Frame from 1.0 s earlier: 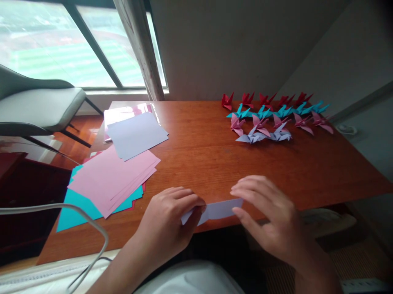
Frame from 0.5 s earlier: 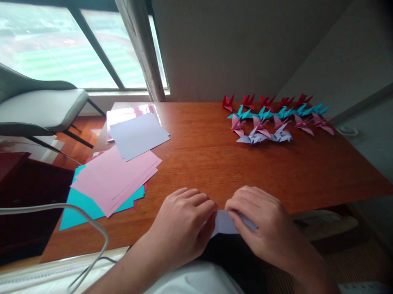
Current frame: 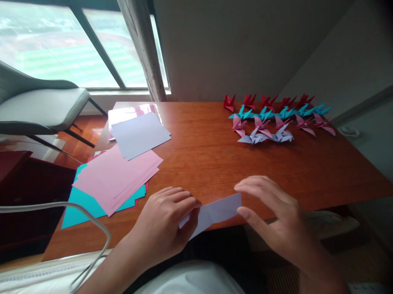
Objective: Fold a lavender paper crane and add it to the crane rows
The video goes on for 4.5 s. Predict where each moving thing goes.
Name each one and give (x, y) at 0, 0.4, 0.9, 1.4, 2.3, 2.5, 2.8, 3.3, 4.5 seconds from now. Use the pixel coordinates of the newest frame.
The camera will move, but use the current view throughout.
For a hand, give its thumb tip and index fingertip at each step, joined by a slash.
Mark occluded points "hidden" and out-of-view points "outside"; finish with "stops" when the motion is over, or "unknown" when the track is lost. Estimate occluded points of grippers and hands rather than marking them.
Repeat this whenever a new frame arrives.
lavender paper sheet: (211, 214) (221, 225) (224, 225) (242, 218) (236, 226) (233, 224) (223, 224) (218, 203) (217, 204)
left hand: (195, 209)/(201, 215) (197, 211)/(203, 216) (210, 212)/(213, 210) (190, 208)/(193, 216) (189, 214)/(195, 221) (186, 210)/(194, 208) (208, 213)/(211, 218) (199, 198)/(200, 198) (228, 233)/(219, 187)
right hand: (240, 207)/(236, 196) (230, 206)/(230, 214) (233, 209)/(233, 217) (256, 201)/(254, 208) (246, 208)/(243, 215) (242, 209)/(241, 216) (235, 213)/(232, 218) (230, 222)/(222, 203) (223, 207)/(210, 200)

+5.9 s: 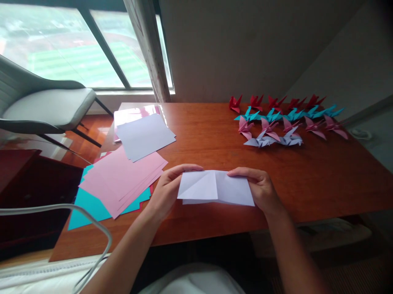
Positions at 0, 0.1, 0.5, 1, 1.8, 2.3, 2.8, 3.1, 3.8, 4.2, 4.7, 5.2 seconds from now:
lavender paper sheet: (216, 187) (218, 189) (228, 205) (220, 196) (220, 183) (221, 185) (221, 194) (221, 194) (221, 192) (222, 192) (220, 194) (218, 196)
left hand: (194, 176)/(201, 171) (187, 173)/(201, 169) (218, 194)/(217, 198) (216, 192)/(216, 194) (205, 173)/(198, 184) (210, 183)/(207, 180) (213, 195)/(214, 190) (211, 190)/(208, 192) (209, 200)/(209, 197) (208, 199)/(209, 193) (204, 193)/(207, 191) (203, 192)/(207, 191)
right hand: (238, 180)/(228, 176) (243, 183)/(230, 178) (248, 184)/(232, 184) (227, 190)/(225, 191) (226, 177)/(227, 178) (229, 181)/(226, 178) (233, 192)/(228, 190) (234, 191)/(232, 177) (239, 196)/(236, 193) (240, 196)/(236, 192) (238, 200)/(235, 193) (229, 193)/(226, 193)

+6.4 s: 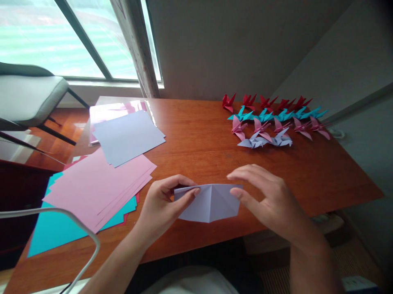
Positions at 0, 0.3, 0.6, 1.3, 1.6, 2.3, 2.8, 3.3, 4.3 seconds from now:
lavender paper sheet: (209, 203) (211, 205) (214, 214) (219, 228) (219, 229) (231, 219) (215, 223) (205, 212) (227, 217)
left hand: (197, 190)/(196, 192) (203, 196)/(201, 197) (207, 205)/(211, 209) (211, 207)/(216, 214) (211, 207)/(215, 213) (185, 201)/(186, 208) (203, 205)/(206, 209) (192, 199)/(194, 207) (188, 211)/(192, 221)
right hand: (232, 190)/(230, 183) (214, 192)/(214, 199) (217, 202)/(216, 208) (219, 206)/(217, 212) (220, 206)/(217, 212) (229, 199)/(229, 205) (219, 203)/(218, 208) (238, 188)/(237, 186) (241, 194)/(243, 200)

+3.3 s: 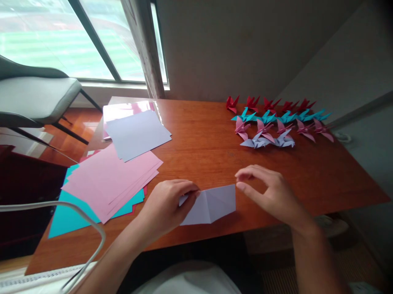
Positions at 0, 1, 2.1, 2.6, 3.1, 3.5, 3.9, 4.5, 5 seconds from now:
lavender paper sheet: (208, 205) (228, 209) (215, 215) (208, 188) (221, 184) (224, 185) (213, 188) (214, 190) (217, 215)
left hand: (196, 192)/(198, 200) (192, 203)/(196, 212) (208, 200)/(210, 205) (190, 185)/(192, 191) (204, 189)/(205, 178) (221, 207)/(214, 173) unknown
right hand: (240, 184)/(239, 182) (243, 189)/(244, 194) (218, 199)/(214, 204) (244, 185)/(240, 191) (224, 193)/(219, 190) (219, 194)/(218, 198) (227, 183)/(222, 189) (229, 184)/(222, 187) (232, 200)/(224, 194)

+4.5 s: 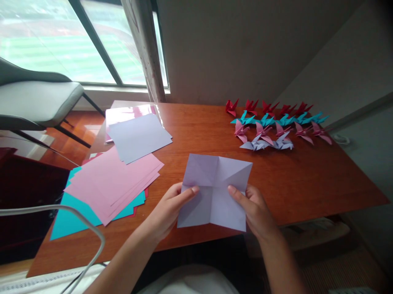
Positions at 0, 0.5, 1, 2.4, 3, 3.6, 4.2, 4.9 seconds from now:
lavender paper sheet: (214, 192) (217, 216) (217, 219) (210, 192) (211, 193) (208, 193) (206, 195) (206, 195)
left hand: (202, 188)/(206, 193) (201, 201)/(214, 193) (199, 206)/(210, 197) (193, 178)/(196, 169) (205, 185)/(200, 164) (202, 178)/(197, 157) stops
right hand: (229, 186)/(222, 189) (232, 201)/(224, 196) (234, 200)/(227, 197) (227, 176)/(229, 177) (225, 180)/(223, 176) (226, 185)/(214, 176) (222, 191)/(209, 186) (219, 192)/(207, 187)

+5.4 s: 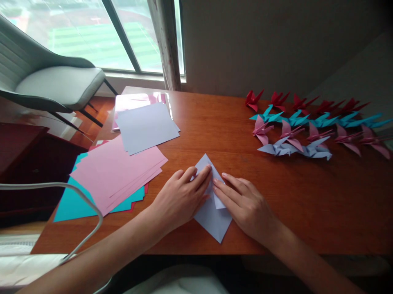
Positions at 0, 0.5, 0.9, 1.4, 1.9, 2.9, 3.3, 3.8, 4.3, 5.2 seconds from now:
left hand: (208, 193)/(211, 177) (209, 195)/(214, 177) (209, 196)/(215, 176) (210, 196)/(214, 177) (209, 195)/(215, 176) (207, 193)/(215, 178) (208, 194)/(214, 178) (208, 195)/(214, 180) (207, 194)/(214, 179) (198, 188)/(188, 173)
right hand: (226, 198)/(212, 190) (223, 176)/(221, 178) (217, 167)/(221, 172) (204, 144)/(208, 147) (215, 167)/(223, 168) (207, 145)/(216, 149) (215, 161)/(218, 163) (219, 178)/(224, 174) (201, 148)/(210, 147) (235, 174)/(230, 164)

